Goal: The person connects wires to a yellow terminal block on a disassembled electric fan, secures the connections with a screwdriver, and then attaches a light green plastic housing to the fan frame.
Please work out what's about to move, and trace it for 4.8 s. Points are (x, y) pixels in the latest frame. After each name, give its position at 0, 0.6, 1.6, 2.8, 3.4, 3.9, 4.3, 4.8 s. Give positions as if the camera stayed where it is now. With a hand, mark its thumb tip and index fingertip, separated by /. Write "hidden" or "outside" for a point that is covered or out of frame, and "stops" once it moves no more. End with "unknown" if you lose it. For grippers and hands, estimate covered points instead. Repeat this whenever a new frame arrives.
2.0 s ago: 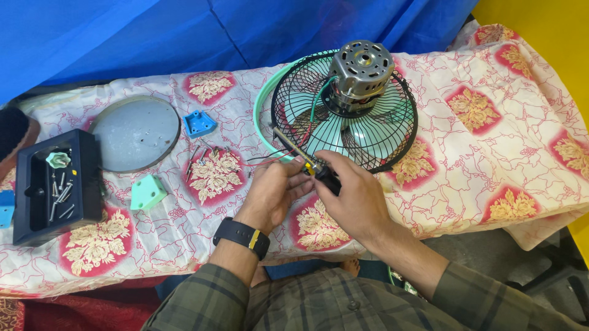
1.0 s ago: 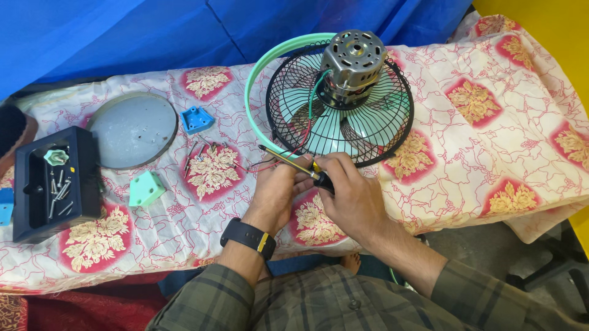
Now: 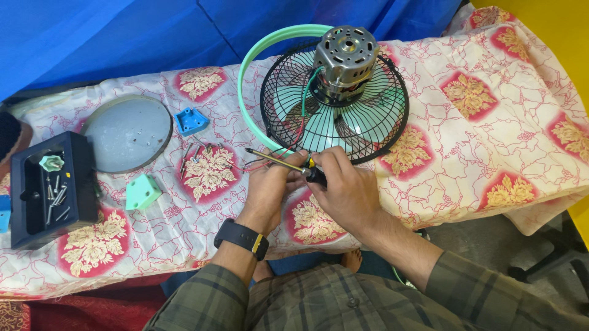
black-handled screwdriver: (305, 171) (304, 171) (304, 173) (304, 171) (314, 173) (363, 184) (371, 186) (372, 185)
light green curved plastic band: (243, 75) (244, 81) (241, 81) (244, 82) (247, 103) stops
right hand: (309, 186)/(317, 159) (310, 184)/(313, 158) (310, 187)/(314, 160) (310, 187)/(313, 164) (320, 191)/(323, 159) (371, 201)/(371, 185) (379, 202)/(380, 188) (382, 201)/(383, 185)

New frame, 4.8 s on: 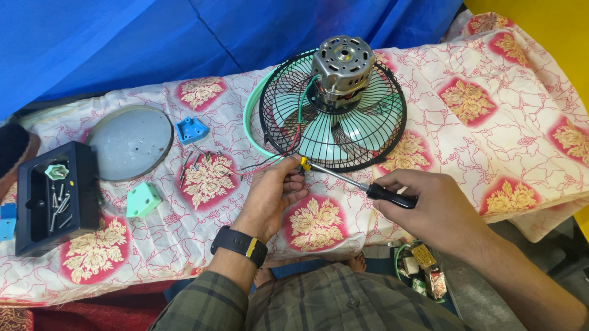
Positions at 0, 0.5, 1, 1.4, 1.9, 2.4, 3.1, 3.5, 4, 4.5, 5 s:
black-handled screwdriver: (369, 189) (373, 176) (378, 168) (378, 170) (379, 165) (384, 157) (383, 163) (383, 160) (382, 162) (384, 161) (442, 119)
right hand: (379, 206)/(380, 189) (406, 167)/(401, 169) (401, 182)/(402, 165) (413, 180)/(411, 164) (428, 145)/(418, 163) (439, 138)/(430, 146) (426, 159)/(422, 161) (425, 173)/(419, 153) (426, 156)/(417, 158) (426, 167)/(421, 150) (484, 134)/(482, 131)

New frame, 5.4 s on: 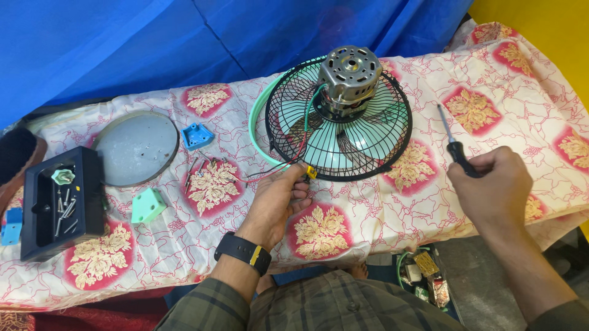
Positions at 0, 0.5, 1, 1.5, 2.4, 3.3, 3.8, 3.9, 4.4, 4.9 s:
black-handled screwdriver: (455, 147) (436, 162) stops
yellow terminal block: (310, 172) (311, 172) (313, 173) (316, 174) (318, 178) stops
left hand: (301, 165)/(306, 175) (302, 167)/(307, 176) (302, 166)/(308, 178) (305, 168)/(316, 174) (309, 174)/(316, 178) (310, 174)/(317, 181) stops
right hand: (457, 166)/(478, 167) (421, 171)/(442, 160) (321, 187)/(319, 163) (313, 183)/(318, 171) (318, 185)/(325, 180) (319, 182)/(324, 182) (316, 190)/(324, 185) (316, 192)/(324, 186) (323, 188)/(321, 178) (323, 187)/(321, 179)

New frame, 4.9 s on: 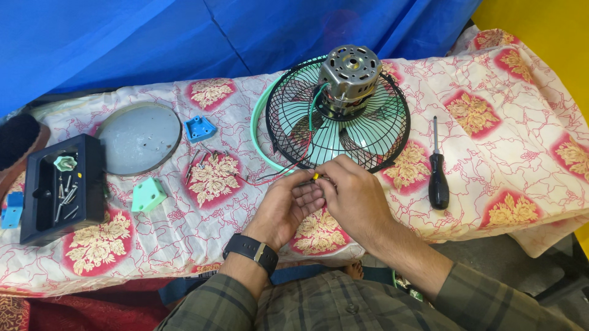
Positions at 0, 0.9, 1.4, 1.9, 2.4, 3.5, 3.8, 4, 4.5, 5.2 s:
black-handled screwdriver: (437, 162) (436, 161) (439, 168) (377, 195) (381, 199) (388, 208) (374, 212) (369, 218) (354, 224) (373, 228)
light green curved plastic band: (254, 118) (254, 118) (256, 118) (257, 123) (259, 130) (264, 127) (258, 119) (254, 119) (254, 112) (248, 126)
right hand: (323, 181)/(321, 173) (416, 179)/(444, 170) (433, 178)/(440, 181) (378, 212)/(385, 198) (386, 215)/(385, 205) (386, 227)/(388, 213) (376, 227)/(380, 223) (366, 233)/(378, 220) (360, 235)/(369, 237) (378, 241)/(387, 225)

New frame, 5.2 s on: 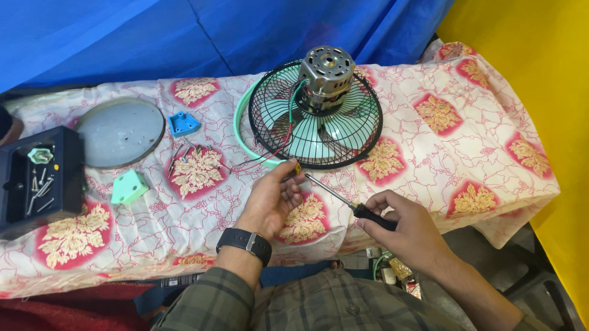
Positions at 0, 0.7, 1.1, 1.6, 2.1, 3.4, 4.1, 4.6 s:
black-handled screwdriver: (357, 210) (356, 202) (357, 201) (356, 197) (357, 190) stops
light green curved plastic band: (237, 117) (243, 121) (244, 119) (243, 118) (241, 119) (243, 119) (244, 129) (245, 133)
right hand: (362, 225)/(370, 211) (363, 215)/(364, 203) (366, 212)/(364, 202) (365, 215)/(373, 194) (366, 207)/(378, 190) (368, 198)/(374, 199) (366, 193)/(368, 212) (367, 201)/(374, 192)

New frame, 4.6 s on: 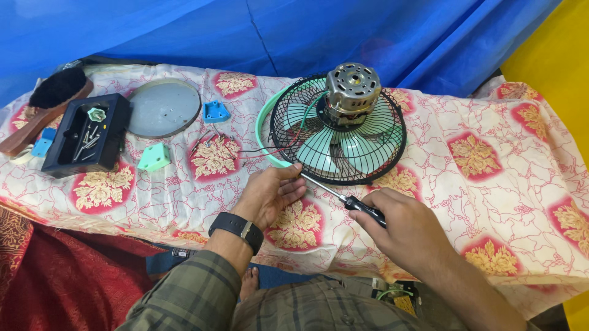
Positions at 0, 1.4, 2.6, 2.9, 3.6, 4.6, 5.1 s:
black-handled screwdriver: (348, 201) (421, 182) (404, 176) stops
light green curved plastic band: (260, 123) (268, 123) (262, 105) (257, 105) (262, 119) stops
left hand: (298, 167)/(298, 169) (281, 175)/(284, 175) (210, 157)/(210, 148) (234, 164)/(228, 159) (306, 197)/(307, 186) (296, 164)/(300, 172) (296, 168)/(301, 174)
right hand: (355, 215)/(367, 210) (414, 189)/(445, 182) (288, 182)/(294, 182) (291, 187)/(298, 187) (319, 195)/(317, 196) (310, 181)/(313, 178) (305, 181)/(311, 178)

